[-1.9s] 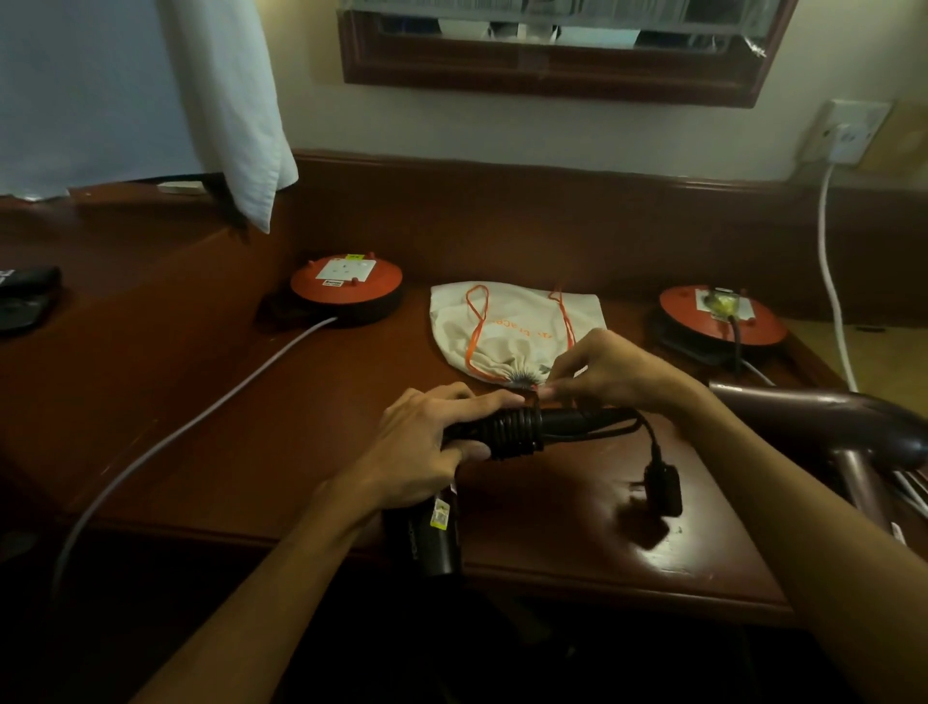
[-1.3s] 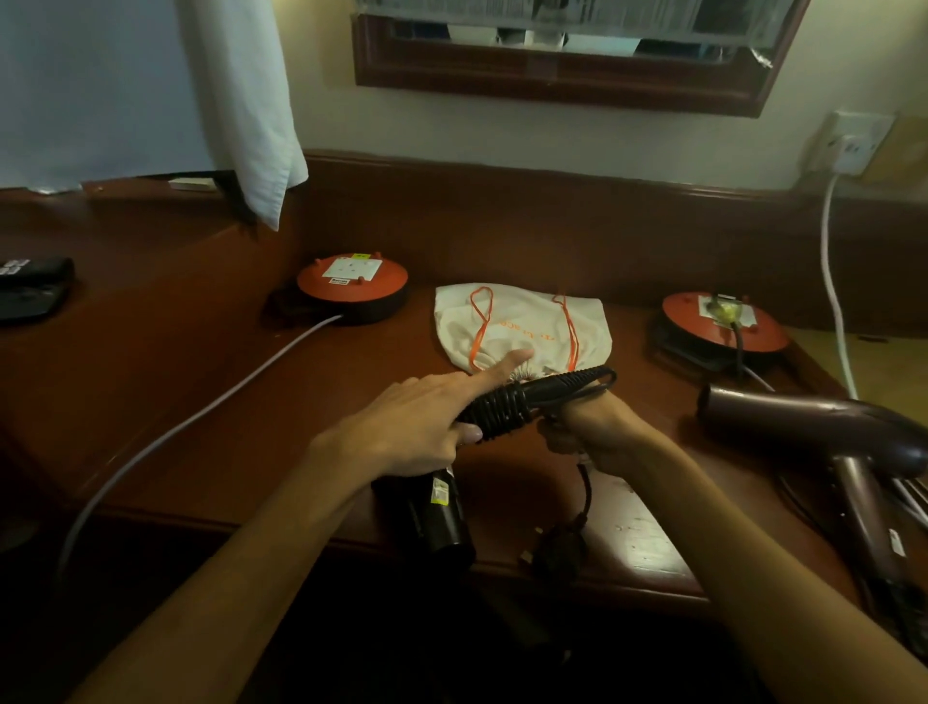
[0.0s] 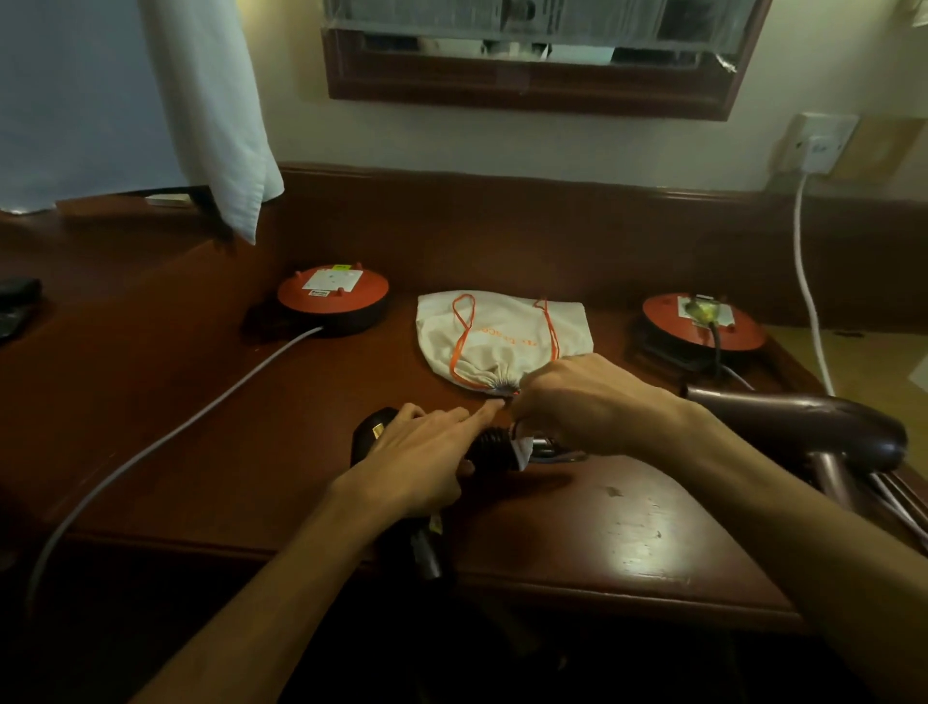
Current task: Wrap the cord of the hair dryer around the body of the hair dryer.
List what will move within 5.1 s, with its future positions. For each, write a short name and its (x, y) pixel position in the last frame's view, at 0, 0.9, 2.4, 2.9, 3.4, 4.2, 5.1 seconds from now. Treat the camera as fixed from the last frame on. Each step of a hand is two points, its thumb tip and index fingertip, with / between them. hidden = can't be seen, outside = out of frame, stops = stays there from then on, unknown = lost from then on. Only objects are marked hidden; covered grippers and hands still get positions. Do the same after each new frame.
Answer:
black hair dryer: (416, 479) (418, 474) (470, 455) (483, 463) (468, 470) (466, 463) (460, 468)
left hand: (469, 463)/(503, 387) (539, 473)/(493, 441) (555, 392)/(530, 363) (556, 383)/(535, 362) (562, 398)/(547, 369) (560, 408)/(537, 363) (547, 416)/(549, 351)
right hand: (519, 425)/(507, 419) (518, 415)/(529, 437) unknown

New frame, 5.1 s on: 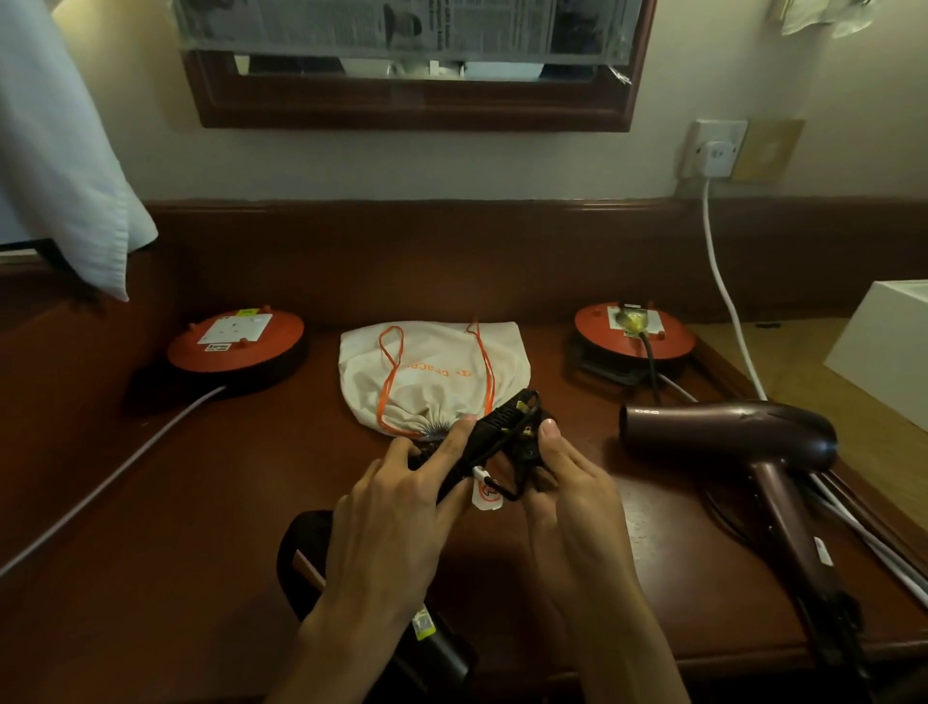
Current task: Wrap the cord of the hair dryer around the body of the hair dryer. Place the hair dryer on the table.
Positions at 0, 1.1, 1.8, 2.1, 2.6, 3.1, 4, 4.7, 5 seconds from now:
black hair dryer: (380, 559) (376, 549) (370, 553) (371, 546) (369, 531) (362, 507) (277, 413) (242, 420) (242, 420)
left hand: (475, 480)/(471, 402) (472, 460)/(449, 403) (457, 460)/(437, 408) (462, 462)/(448, 418) (468, 508)/(449, 454) (368, 522)/(329, 436) (231, 393)/(237, 363) (454, 429)/(444, 403) (446, 435)/(442, 409)
right hand: (546, 430)/(512, 428) (541, 449)/(507, 421) (522, 444)/(493, 422) (525, 446)/(503, 428) (527, 485)/(533, 462) (451, 528)/(469, 511) (236, 452)/(268, 406) (462, 431)/(473, 422) (464, 426)/(471, 418)

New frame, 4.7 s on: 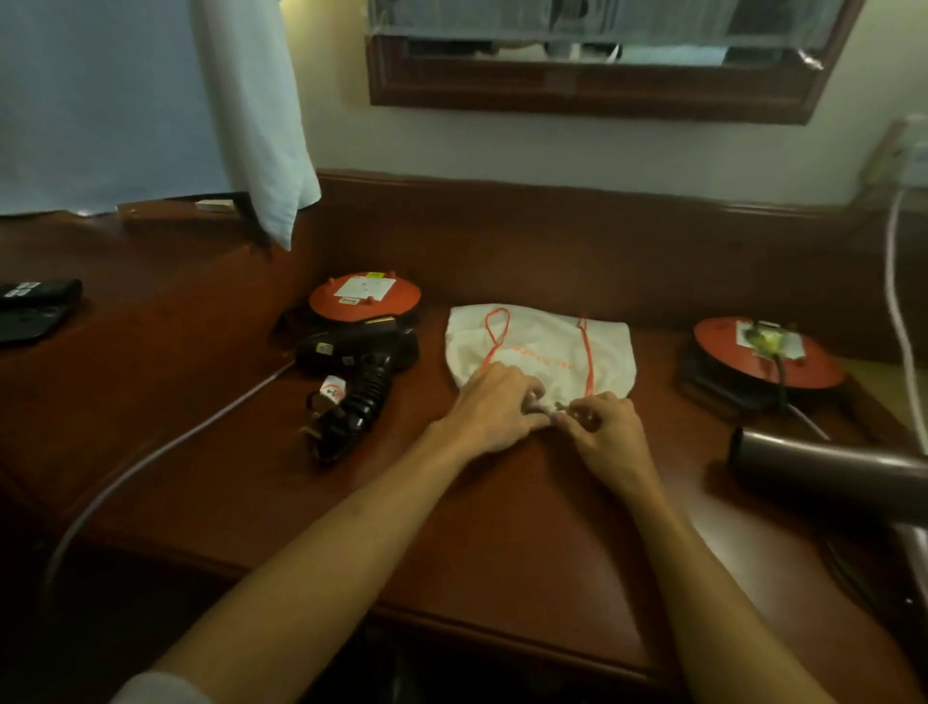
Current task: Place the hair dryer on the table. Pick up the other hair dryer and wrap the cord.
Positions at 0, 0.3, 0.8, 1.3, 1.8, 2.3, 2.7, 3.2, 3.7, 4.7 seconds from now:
metallic purple-brown hair dryer: (863, 482) (863, 482) (863, 482) (863, 482) (863, 482) (863, 482) (863, 482) (863, 482) (863, 482) (665, 468)
left hand: (548, 412)/(541, 386) (538, 418)/(538, 392) (538, 420)/(549, 389) (801, 326)/(800, 307) (788, 343)/(773, 316) (771, 378)/(735, 310) (772, 375)/(726, 304) (648, 329)/(633, 291) (834, 435)/(813, 403) (808, 554)/(840, 510)
right hand: (554, 416)/(566, 411) (557, 412)/(565, 407) (596, 408)/(599, 393) (833, 343)/(819, 332) (802, 336)/(790, 328) (745, 327)/(777, 330) (755, 314)/(795, 315) (660, 338)/(682, 333) (862, 378)/(877, 392) (818, 539)/(835, 467)

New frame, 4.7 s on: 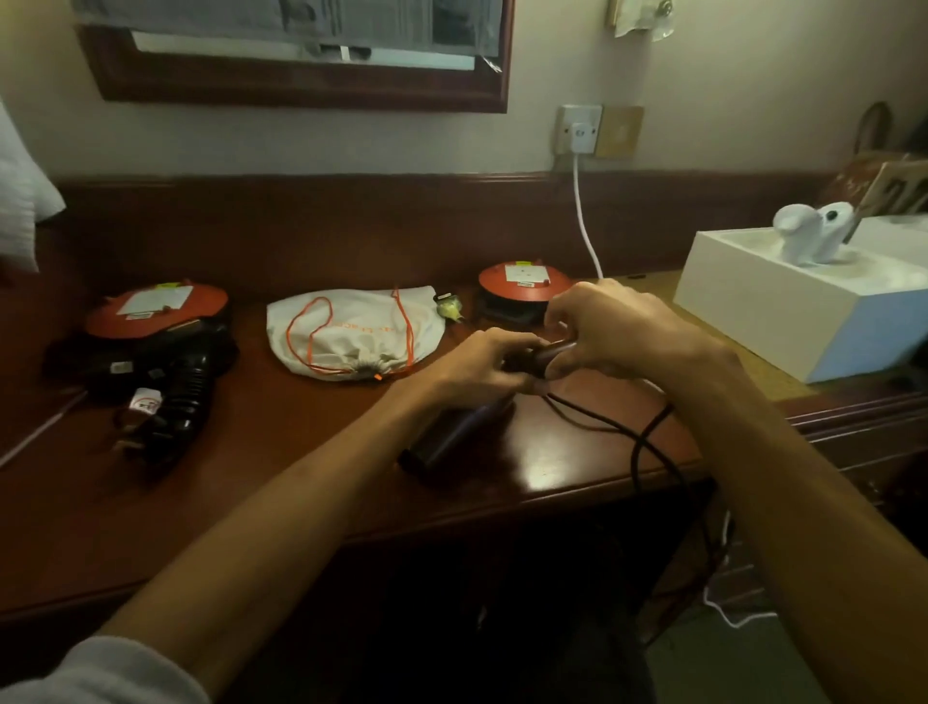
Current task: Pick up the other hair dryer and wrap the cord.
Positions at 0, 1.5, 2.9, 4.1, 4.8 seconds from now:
metallic purple-brown hair dryer: (490, 395) (471, 369) (486, 369) (475, 415) (467, 407)
left hand: (544, 388)/(556, 357) (497, 349)/(477, 322) (502, 346)/(503, 324) (512, 406)/(512, 347) (504, 396)/(505, 362)
right hand: (541, 373)/(544, 329) (490, 381)/(483, 392) (514, 407)/(514, 406) (511, 354)/(525, 359) (516, 430)/(527, 453)

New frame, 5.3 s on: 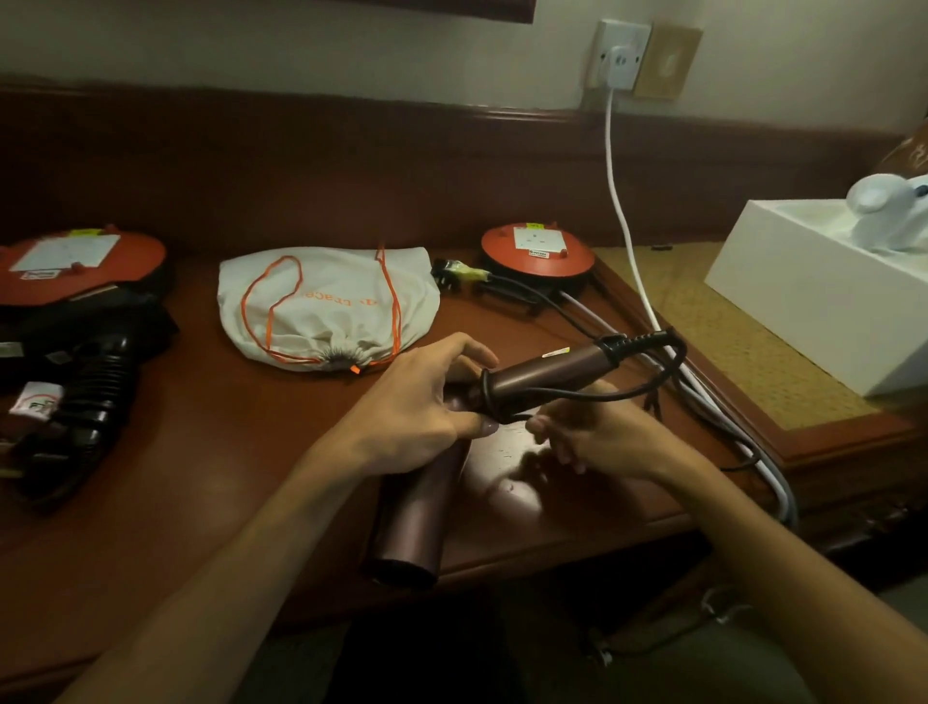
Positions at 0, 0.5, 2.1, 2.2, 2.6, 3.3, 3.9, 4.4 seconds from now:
metallic purple-brown hair dryer: (452, 421) (464, 443) (440, 424) (440, 419) (427, 414) (443, 427) (413, 407) (412, 401)
left hand: (494, 428)/(497, 368) (522, 476)/(520, 374) (516, 403)/(506, 377) (505, 396)/(500, 370) (491, 390)/(488, 363) (515, 437)/(509, 330) (489, 393)/(479, 336) (478, 386)/(471, 334)
right hand: (533, 427)/(531, 439) (522, 415)/(552, 382) unknown

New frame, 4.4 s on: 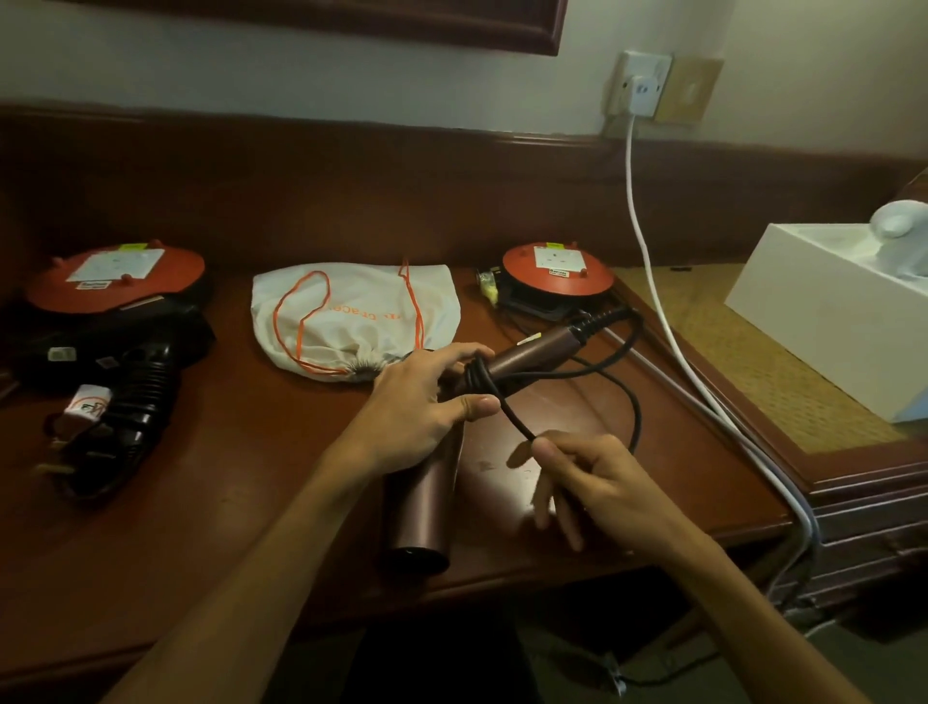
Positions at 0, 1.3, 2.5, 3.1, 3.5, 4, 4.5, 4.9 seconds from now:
metallic purple-brown hair dryer: (438, 414) (470, 441) (439, 431) (447, 434) (419, 409) (398, 408) (424, 428) (420, 420)
left hand: (502, 401)/(494, 351) (555, 457)/(556, 392) (515, 406)/(518, 379) (537, 416)/(522, 366) (479, 364)/(476, 330) (460, 347)/(450, 314) (512, 422)/(508, 376) (513, 402)/(500, 344)
right hand: (536, 443)/(510, 460) (548, 400)/(561, 431) (537, 438)/(543, 425) (532, 383)/(528, 410) (516, 412)/(484, 372) (508, 420)/(525, 475) (515, 406)/(537, 404) (506, 369)/(508, 399)

